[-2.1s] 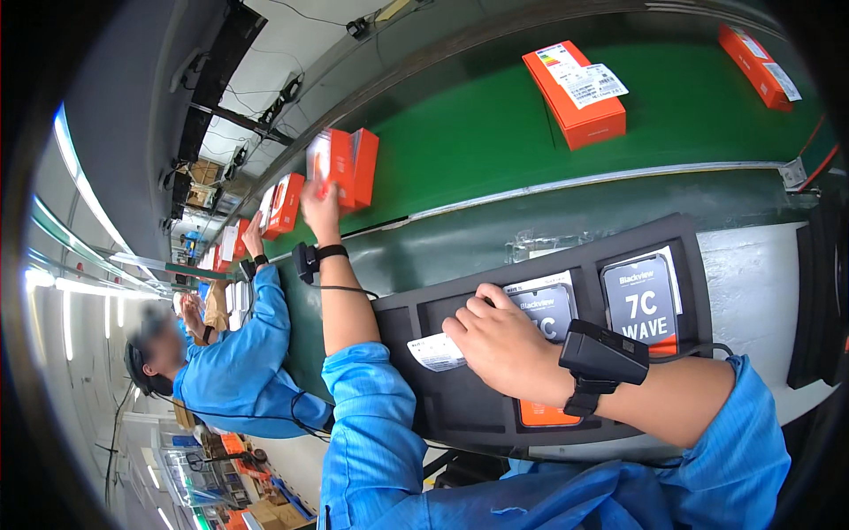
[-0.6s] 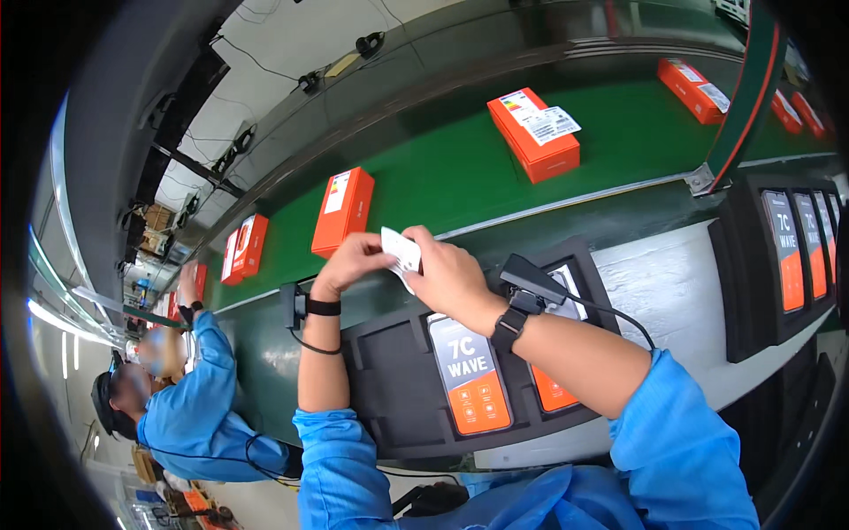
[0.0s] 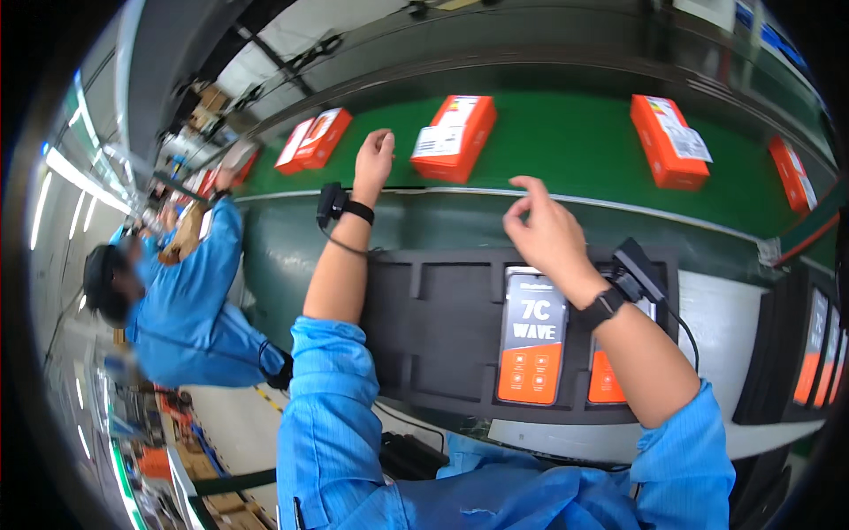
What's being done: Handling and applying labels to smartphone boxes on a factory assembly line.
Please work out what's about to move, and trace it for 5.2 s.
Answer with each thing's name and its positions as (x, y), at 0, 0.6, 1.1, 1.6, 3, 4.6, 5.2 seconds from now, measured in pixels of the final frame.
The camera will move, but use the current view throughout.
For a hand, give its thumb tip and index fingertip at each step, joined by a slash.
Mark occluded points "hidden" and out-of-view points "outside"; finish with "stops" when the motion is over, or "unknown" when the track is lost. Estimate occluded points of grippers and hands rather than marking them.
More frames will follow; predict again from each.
7C Wave smartphone: (532, 337) (532, 337) (532, 337) (476, 316) (329, 121) hidden hidden
orange phone box: (324, 136) (324, 136) (324, 136) (324, 136) (324, 136) (338, 133) (373, 146)
white barcode label: (525, 277) (525, 277) (525, 277) (525, 277) (473, 323) (416, 313) (407, 221)
left hand: (386, 134)/(385, 134) (242, 246)/(245, 241) (513, 333)/(503, 301) (436, 322)/(456, 305) (323, 124)/(314, 134) (341, 120)/(340, 118) (353, 215)/(371, 202)
right hand: (515, 217)/(521, 183) (496, 222)/(494, 209) (505, 212)/(503, 208) (525, 214)/(526, 213) (489, 312)/(488, 272) (423, 298)/(420, 269) (395, 199)/(399, 195)

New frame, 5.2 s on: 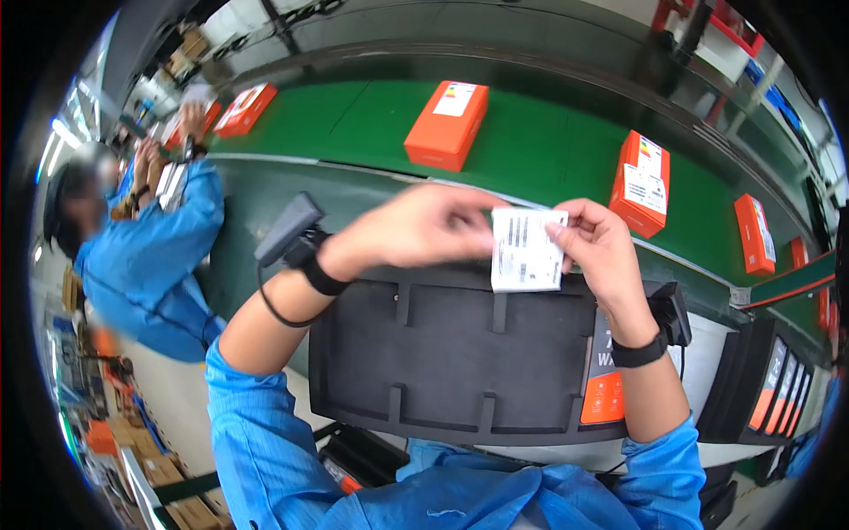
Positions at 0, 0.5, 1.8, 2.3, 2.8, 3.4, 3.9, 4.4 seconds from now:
white barcode label: (527, 249) (415, 166) hidden hidden hidden hidden hidden hidden
left hand: (493, 237)/(499, 218) (413, 162)/(401, 165) (214, 442)/(224, 436) (194, 413)/(200, 413) (212, 372)/(209, 372) outside outside outside
right hand: (550, 228)/(550, 222) (483, 253)/(490, 225) (363, 492)/(349, 475) (379, 522)/(364, 519) (328, 514)/(314, 504) (403, 517)/(402, 509) (432, 511)/(429, 500) (441, 510)/(436, 500)

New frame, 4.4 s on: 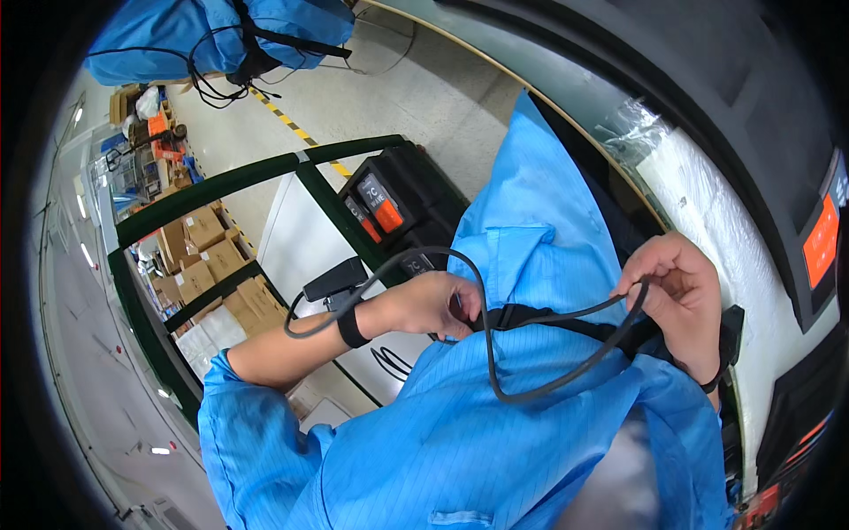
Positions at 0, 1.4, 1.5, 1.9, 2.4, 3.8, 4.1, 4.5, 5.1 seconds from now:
left hand: (469, 341)/(467, 324) (403, 308)/(416, 306) (406, 303)/(417, 302) (456, 294)/(459, 293) (466, 300)/(482, 294) (468, 283)/(480, 273) (475, 277)/(489, 266) (459, 258)/(466, 253) (289, 11)/(305, 14)
right hand: (633, 292)/(636, 270) (712, 236)/(720, 218) (707, 233)/(714, 213) (718, 240)/(725, 227) (695, 257)/(700, 245) (621, 287)/(625, 267) (648, 292)/(656, 268) (650, 278)/(643, 250) (798, 172)/(802, 143)

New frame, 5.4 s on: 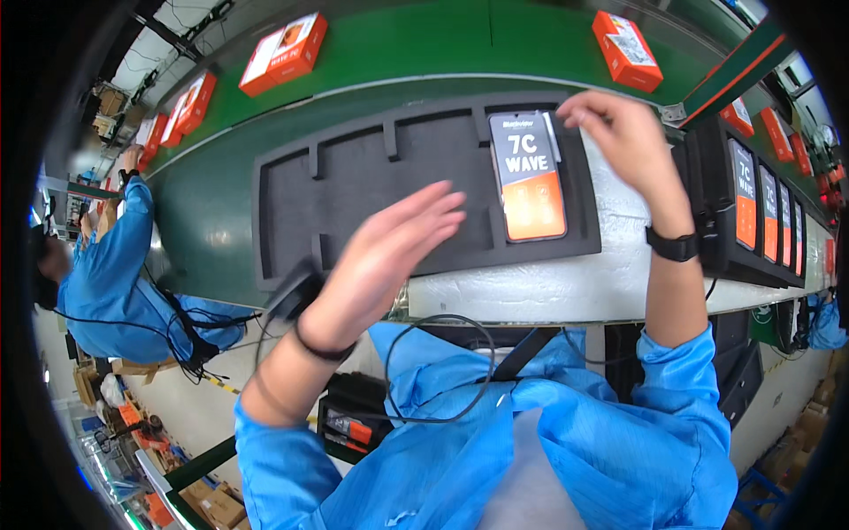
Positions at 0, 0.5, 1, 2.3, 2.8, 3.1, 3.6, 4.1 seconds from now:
7C Wave smartphone: (527, 175) (545, 160) (475, 110) (312, 26) hidden hidden hidden hidden
orange phone box: (297, 46) (297, 46) (297, 46) (297, 46) outside (341, 1) (355, 5) (374, 9)
white barcode label: (552, 138) (552, 138) (552, 138) (536, 143) (521, 131) (520, 132) (519, 128) (435, 22)
left hand: (415, 208)/(432, 183) (521, 136)/(535, 146) (424, 93)/(443, 87) (343, 26)/(317, 24) (332, 22)/outside (335, 41)/(326, 19) (352, 42)/(340, 14) (346, 36)/(356, 38)
right hand: (575, 111)/(568, 108) (590, 141)/(575, 134) (534, 364)/(516, 366) (549, 135)/(556, 121) (532, 118)/(536, 111) (530, 115)/(534, 110) (531, 109)/(534, 105) (444, 10)/(438, 4)

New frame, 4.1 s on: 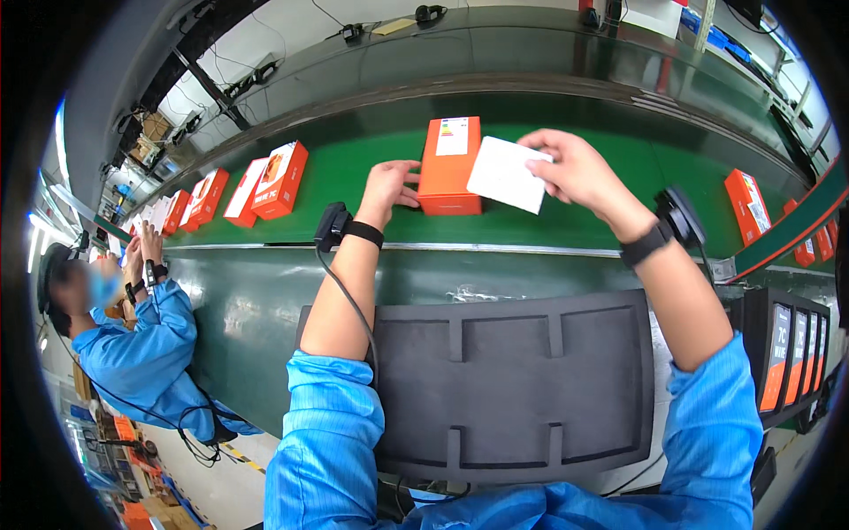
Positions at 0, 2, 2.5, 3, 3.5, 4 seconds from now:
orange phone box: (451, 164) hidden (705, 250) stops
white barcode label: (509, 174) hidden (718, 252) stops
black foam tray: (491, 387) (491, 387) (491, 387) (501, 392) hidden (731, 513)
left hand: (403, 166)/(413, 166) (632, 503)/(639, 501) (598, 510)/(593, 508) (369, 461)/(346, 441) outside/(383, 488) (575, 478)/(579, 448)

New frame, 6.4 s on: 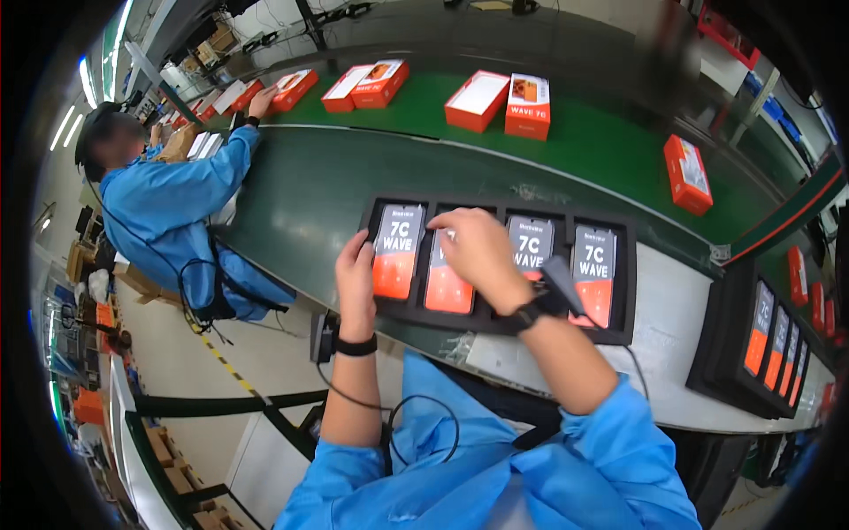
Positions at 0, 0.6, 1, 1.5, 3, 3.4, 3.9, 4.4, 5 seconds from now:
7C Wave smartphone: (397, 250) (398, 250) (407, 111) (508, 99) hidden hidden hidden hidden hidden
orange phone box: (528, 105) (528, 105) (528, 105) (528, 105) (558, 106) (581, 120) (595, 122) stops
white barcode label: hidden hidden (375, 249) (660, 178) (618, 135) (574, 124) (594, 125) stops
7C Wave smartphone: (451, 272) (451, 272) (451, 272) (451, 272) (451, 272) (451, 272) (449, 260) (426, 244) (415, 70)
white barcode label: hidden hidden (474, 247) (474, 247) (474, 247) (474, 247) (474, 247) (474, 247) (420, 272)
left hand: (368, 245)/(363, 233) (377, 249)/(383, 249) (379, 104)/(394, 102) (509, 92)/(498, 82) (528, 97)/(533, 92) (416, 213)/(416, 197) (424, 250)/(425, 247) (397, 241)/(412, 252) (398, 61)/(396, 64)
right hand: (446, 236)/(440, 226) (432, 207)/(425, 205) (394, 231)/(399, 224) (672, 183)/(676, 176) (631, 137)/(630, 130) (595, 114)/(600, 99) (502, 214)/(501, 207) (476, 219)/(477, 211) (429, 275)/(425, 253)

